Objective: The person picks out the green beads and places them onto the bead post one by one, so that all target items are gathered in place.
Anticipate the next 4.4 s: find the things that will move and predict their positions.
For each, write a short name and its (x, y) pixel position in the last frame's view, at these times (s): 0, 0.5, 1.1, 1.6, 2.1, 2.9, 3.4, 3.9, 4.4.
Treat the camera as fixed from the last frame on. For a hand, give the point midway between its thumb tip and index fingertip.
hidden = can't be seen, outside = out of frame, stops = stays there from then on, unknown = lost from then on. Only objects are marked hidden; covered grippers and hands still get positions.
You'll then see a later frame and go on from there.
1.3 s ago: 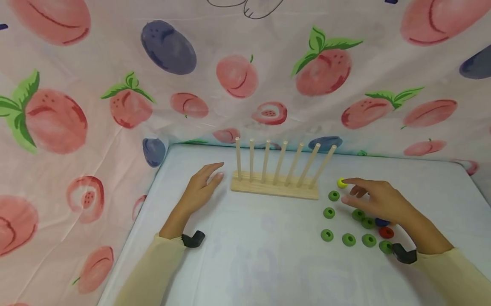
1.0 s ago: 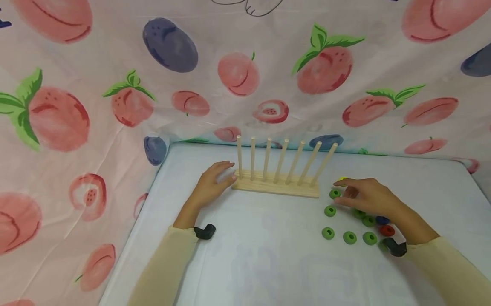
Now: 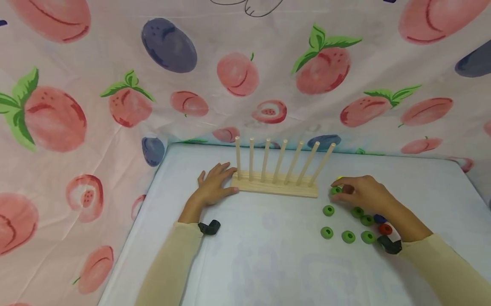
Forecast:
green bead: (336, 190) (340, 176) (344, 148) (333, 141) (331, 145) (325, 154) (308, 185) stops
right hand: (334, 194) (336, 178) (341, 149) (330, 143) (327, 146) (322, 155) (324, 155) (327, 171) (328, 200)

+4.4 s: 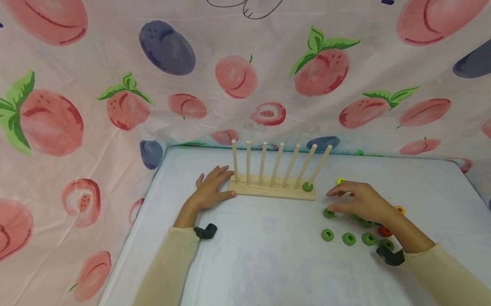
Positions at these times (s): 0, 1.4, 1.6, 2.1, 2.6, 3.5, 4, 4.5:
green bead: (328, 213) (331, 203) (331, 199) (334, 183) (343, 167) (339, 144) (335, 143) (328, 149)
right hand: (327, 202) (329, 205) (329, 201) (331, 184) (340, 168) (338, 144) (333, 144) (326, 151)

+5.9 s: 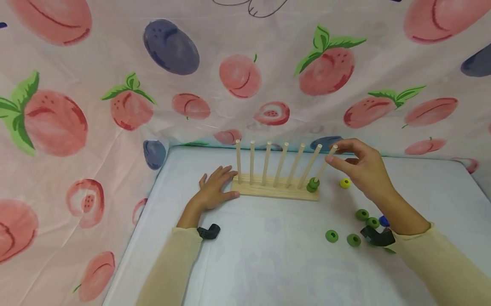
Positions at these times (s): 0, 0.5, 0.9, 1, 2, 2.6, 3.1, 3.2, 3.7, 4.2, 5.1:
green bead: (331, 235) (331, 235) (331, 235) (331, 235) (331, 232) (330, 228) (333, 209) (334, 205) (342, 172) (348, 145) (332, 150)
right hand: (329, 154) (327, 179) (327, 210) (327, 216) (330, 232) (329, 228) (332, 210) (333, 206) (340, 174) (345, 147) (331, 152)

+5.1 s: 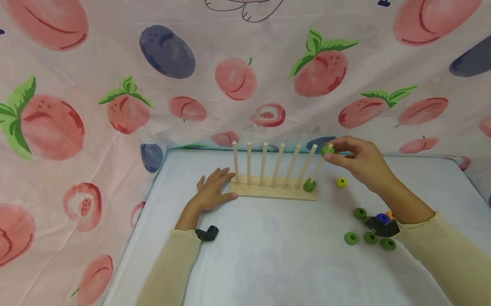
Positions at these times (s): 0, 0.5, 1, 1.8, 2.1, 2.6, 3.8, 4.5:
green bead: (328, 150) (327, 151) (313, 180) stops
green bead: (360, 213) (360, 213) (360, 213) (360, 213) (360, 213) (360, 213) (357, 205) (351, 190)
right hand: (326, 152) (325, 153) (328, 151) (353, 177) (357, 192) (359, 209) (357, 205) (350, 191)

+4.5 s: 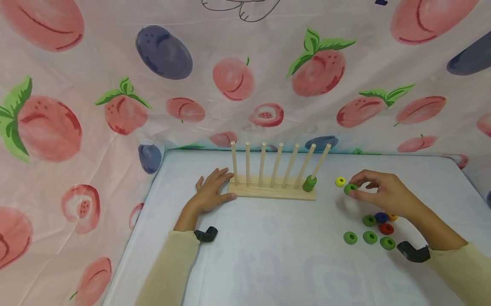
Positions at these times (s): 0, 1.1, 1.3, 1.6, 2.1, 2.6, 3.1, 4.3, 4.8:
green bead: (350, 190) (345, 145) (338, 140) (329, 142) (333, 143) (325, 153) (325, 153) (314, 176) (314, 176)
right hand: (349, 190) (343, 144) (339, 140) (329, 142) (331, 143) (324, 153) (325, 153) (327, 153) (338, 183)

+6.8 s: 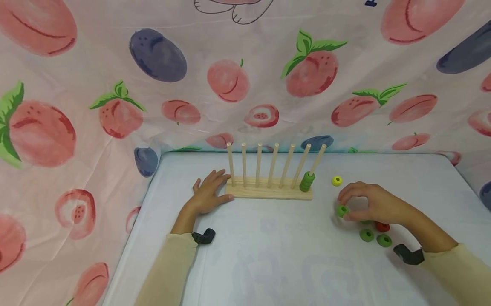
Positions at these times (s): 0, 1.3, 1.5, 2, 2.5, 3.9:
green bead: (343, 211) (325, 144) (323, 147) (321, 151) (321, 151) (311, 172)
right hand: (342, 212) (325, 146) (322, 150) (320, 153) (320, 153) (336, 156)

